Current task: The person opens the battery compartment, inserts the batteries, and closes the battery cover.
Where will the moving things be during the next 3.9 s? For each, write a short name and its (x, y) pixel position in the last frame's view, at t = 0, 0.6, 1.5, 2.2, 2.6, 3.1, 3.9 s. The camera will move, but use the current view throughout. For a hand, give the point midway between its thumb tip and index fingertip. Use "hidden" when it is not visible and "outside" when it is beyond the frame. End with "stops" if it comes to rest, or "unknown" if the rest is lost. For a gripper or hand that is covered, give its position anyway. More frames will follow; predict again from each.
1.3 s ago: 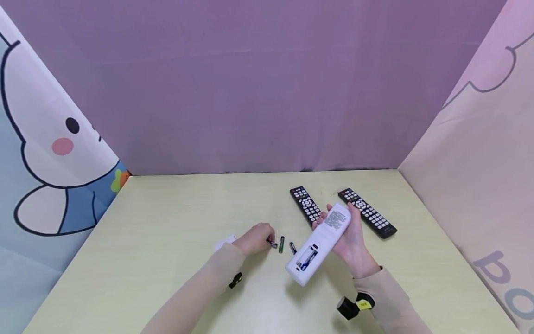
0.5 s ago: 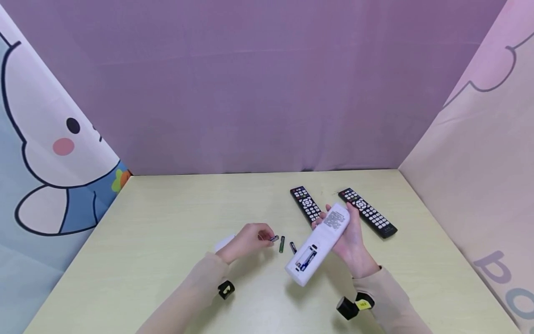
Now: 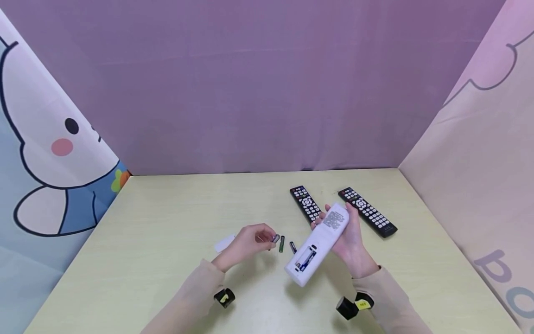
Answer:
blue battery: (275, 238) (279, 240) (289, 242) (287, 246) (296, 249) (299, 251) (301, 253)
left hand: (275, 242) (280, 242) (289, 248) (293, 252) (300, 249) stops

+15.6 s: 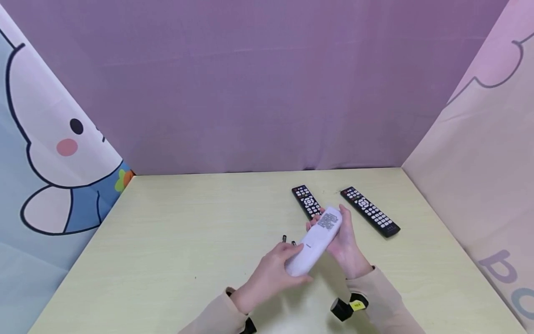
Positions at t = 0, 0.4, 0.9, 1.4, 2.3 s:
white remote control: (315, 242) (313, 240) (313, 232) (321, 229) (348, 213)
white battery cover: (304, 256) (301, 252) (299, 244) hidden hidden
left hand: (305, 262) (301, 258) (299, 254) (298, 262) (256, 268)
right hand: (329, 205) (328, 204) (316, 215) (320, 206) (338, 198)

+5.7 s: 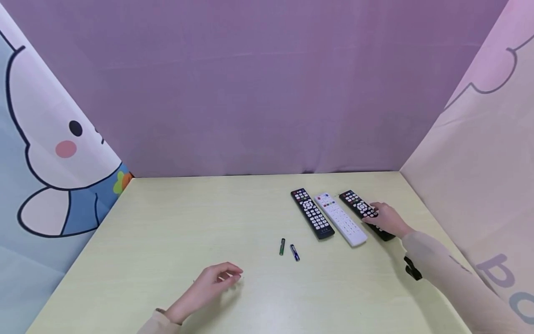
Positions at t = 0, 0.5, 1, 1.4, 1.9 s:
black remote control: (367, 215) (367, 215) (368, 211) (362, 204) (347, 202)
left hand: (239, 276) (239, 276) (240, 271) (253, 258) (271, 245)
right hand: (366, 212) (364, 215) (367, 211) (362, 204) (348, 201)

